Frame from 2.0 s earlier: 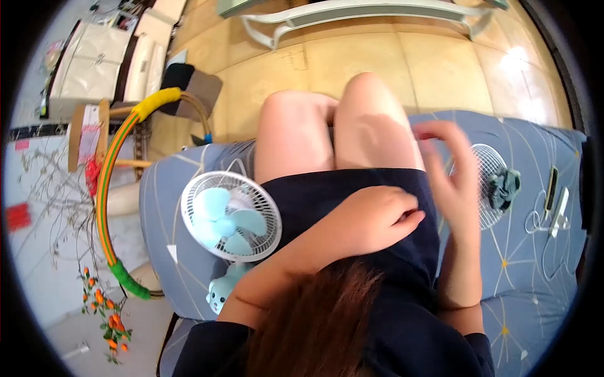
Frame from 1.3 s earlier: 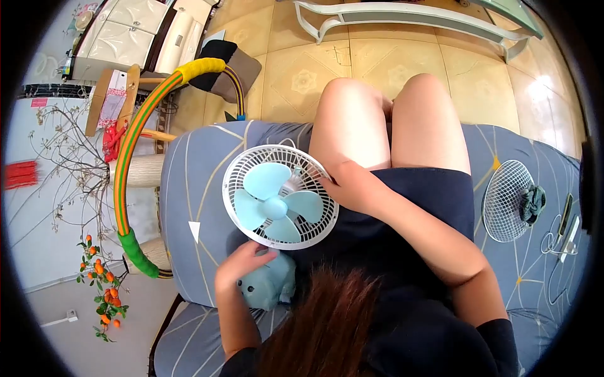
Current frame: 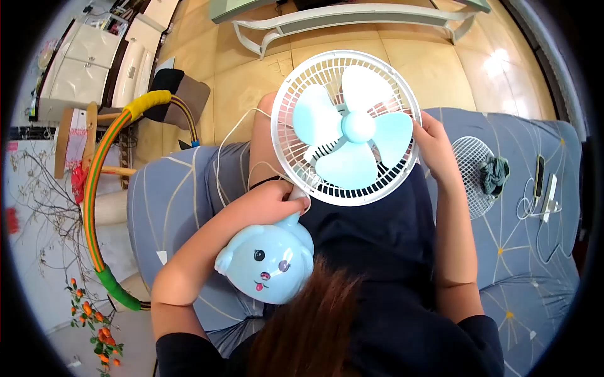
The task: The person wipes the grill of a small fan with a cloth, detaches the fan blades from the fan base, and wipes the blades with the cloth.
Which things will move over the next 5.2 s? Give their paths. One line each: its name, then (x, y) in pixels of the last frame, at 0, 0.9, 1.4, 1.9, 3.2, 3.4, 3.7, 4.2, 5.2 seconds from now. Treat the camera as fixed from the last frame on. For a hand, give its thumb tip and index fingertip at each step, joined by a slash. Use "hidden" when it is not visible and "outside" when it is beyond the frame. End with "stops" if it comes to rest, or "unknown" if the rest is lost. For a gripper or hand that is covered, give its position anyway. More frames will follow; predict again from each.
small fan body with white rear grill and blue puppy base: (319, 170) (308, 169) (324, 175) (330, 171) (329, 181) (332, 181) (334, 183) (340, 182) (311, 157)
light blue fan blades: (357, 126) (339, 126) (353, 133) (360, 132) (362, 147) (367, 145) (369, 155) (374, 156) (335, 122)
left hand: (310, 204)/(301, 204) (292, 151)/(295, 112) (303, 161)/(298, 127) (311, 163)/(301, 123) (303, 167)/(304, 135) (304, 168)/(305, 137) (306, 170)/(306, 141) (311, 169)/(315, 144) (282, 148)/(283, 123)
right hand: (405, 119)/(396, 118) (397, 102)/(401, 103) (339, 148)/(374, 123) (352, 143)/(377, 130) (379, 148)/(366, 122) (382, 151)/(370, 126) (384, 150)/(367, 131) (391, 155)/(377, 136) (376, 92)/(387, 50)

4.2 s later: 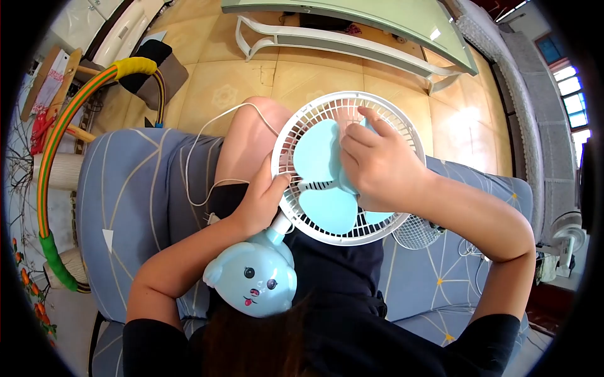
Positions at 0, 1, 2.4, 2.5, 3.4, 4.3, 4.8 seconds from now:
small fan body with white rear grill and blue puppy base: (311, 193) (285, 165) (266, 166) (260, 167) (256, 165) (271, 174) (267, 179)
light blue fan blades: (349, 175) (315, 139) (272, 133) (270, 132) (278, 127) (288, 145) (287, 166)
left hand: (287, 175)/(295, 154) (262, 150)/(267, 127) (257, 155)/(268, 117) (261, 139)/(266, 118) (257, 145)/(266, 96) (265, 153)/(324, 124) (275, 171)/(331, 158)
right hand: (365, 177)/(357, 159) (362, 122)/(381, 90) (325, 131)/(338, 129) (317, 134)/(335, 134) (308, 144)/(335, 149) (338, 165)/(355, 156) (338, 152)/(331, 141)

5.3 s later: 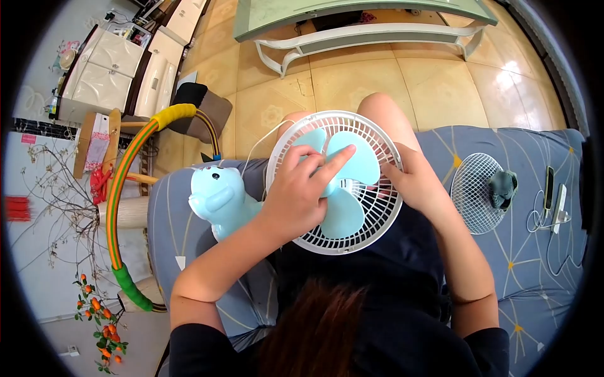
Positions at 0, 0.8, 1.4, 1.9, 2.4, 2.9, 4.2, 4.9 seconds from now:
small fan body with white rear grill and blue puppy base: (311, 188) (310, 189) (302, 187) (298, 182) (306, 188) (306, 192) (298, 177) (279, 192)
light blue fan blades: (328, 181) (332, 183) (333, 165) (330, 155) (348, 178) (344, 182) (328, 164) (292, 176)
left hand: (315, 193)/(353, 150) (323, 209)/(346, 162) (324, 251)/(315, 237) (341, 224)/(329, 220) (343, 228)/(307, 224) (339, 219)/(306, 227) (287, 226)/(256, 197) (309, 234)/(262, 196)
right hand: (380, 166)/(375, 152) (383, 167)/(383, 146) (393, 152)/(377, 115) (369, 163)/(336, 140) (367, 190)/(344, 163) (358, 191)/(328, 170) (342, 179)/(310, 146) (306, 191)/(277, 161)

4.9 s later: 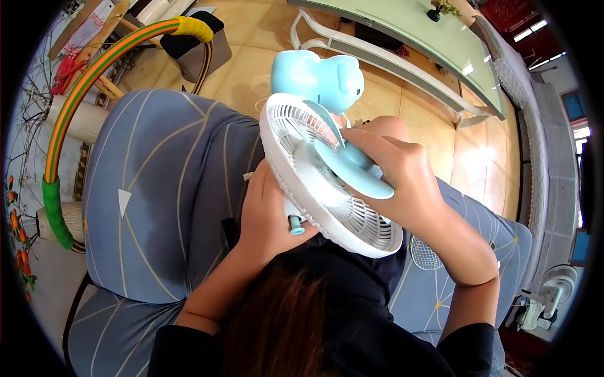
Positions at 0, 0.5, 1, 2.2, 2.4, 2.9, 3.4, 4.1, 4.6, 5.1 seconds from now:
small fan body with white rear grill and blue puppy base: (316, 165) (299, 159) (306, 161) (329, 175) (334, 179) (351, 182) (367, 187) stops
light blue fan blades: (351, 156) (341, 140) (341, 158) (329, 159) (332, 164) (352, 157) (365, 154) (366, 158) (358, 173) (361, 169)
left hand: (313, 218)/(287, 160) (254, 172)/(251, 145) (260, 173)/(266, 162) (318, 158)/(322, 136) (324, 150)/(329, 128) (266, 160)/(260, 122) (330, 179)/(323, 157) (330, 182)/(323, 165) (322, 207)/(315, 193) (322, 196)/(318, 185)
right hand: (355, 176)/(346, 135) (339, 170)/(337, 117) (360, 172)/(337, 123) (342, 165)/(320, 137) (349, 170)/(325, 141) (364, 180)/(349, 141) (364, 158)/(362, 141) (350, 149)/(368, 141) (331, 157)/(320, 124) (341, 150)/(340, 132)

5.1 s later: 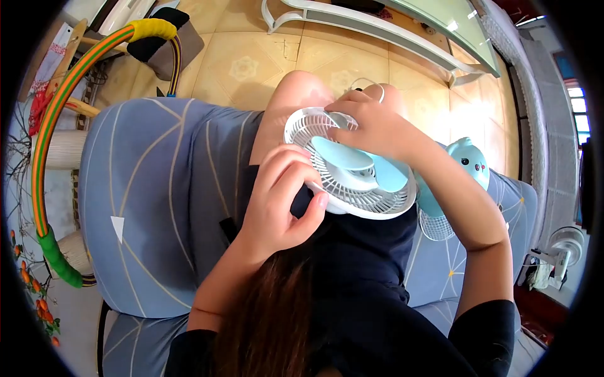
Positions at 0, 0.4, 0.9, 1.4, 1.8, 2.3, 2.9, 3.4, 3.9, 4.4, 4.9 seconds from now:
small fan body with white rear grill and blue puppy base: (366, 176) (370, 175) (372, 180) (374, 187) (376, 188) (376, 187) (376, 182) (377, 188) stops
light blue fan blades: (361, 151) (361, 148) (364, 151) (366, 156) (365, 160) (366, 162) (363, 159) (366, 174) (366, 176) (369, 181) (372, 181)
left hand: (321, 194)/(314, 184) (320, 190)/(316, 181) (327, 202)/(322, 194) (333, 216)/(329, 207) (332, 217)/(328, 208) (330, 213)/(326, 207) (333, 200)/(324, 200) (330, 218)/(326, 217) (331, 220)/(328, 219) (334, 236)/(341, 211) (342, 232)/(342, 210)
right hand: (335, 133)/(331, 111) (346, 148)/(314, 126) (362, 164)/(358, 119) (374, 181)/(357, 122) (373, 172)/(340, 112) (363, 175)/(337, 129) (363, 176)/(346, 155) (373, 187)/(349, 166) (373, 189)/(351, 163) (371, 198)/(353, 164) (373, 201)/(365, 169)

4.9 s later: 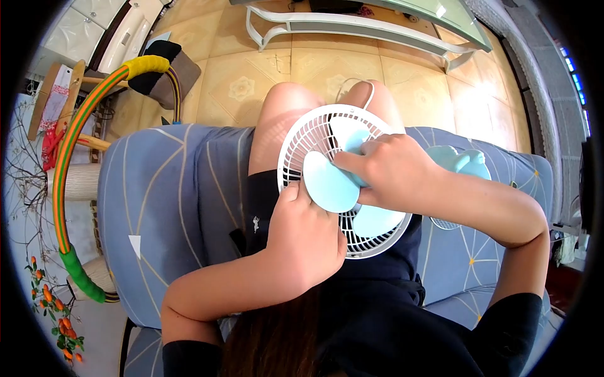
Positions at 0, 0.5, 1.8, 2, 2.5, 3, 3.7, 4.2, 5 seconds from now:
small fan body with white rear grill and blue puppy base: (361, 183) (359, 185) (358, 188) (359, 186) (346, 175) (350, 169) (351, 150) (232, 135) (190, 224)
light blue fan blades: (355, 173) (354, 176) (354, 181) (355, 179) (396, 179) (443, 138) (425, 161) (449, 170) (407, 164)
left hand: (330, 227)/(328, 206) (349, 209)/(344, 176) (352, 208)/(344, 166) (349, 207)/(346, 168) (334, 200)/(317, 156) (314, 188)/(306, 144) (280, 177)/(301, 166) (176, 228)/(185, 180) (177, 283)/(185, 291)
right hand: (359, 193)/(346, 163) (357, 193)/(341, 164) (367, 194)/(350, 180) (367, 195)/(348, 179) (400, 186)/(380, 174) (427, 143)/(419, 93) (428, 150)/(422, 113) (483, 153)/(440, 109) (436, 128)/(388, 102)

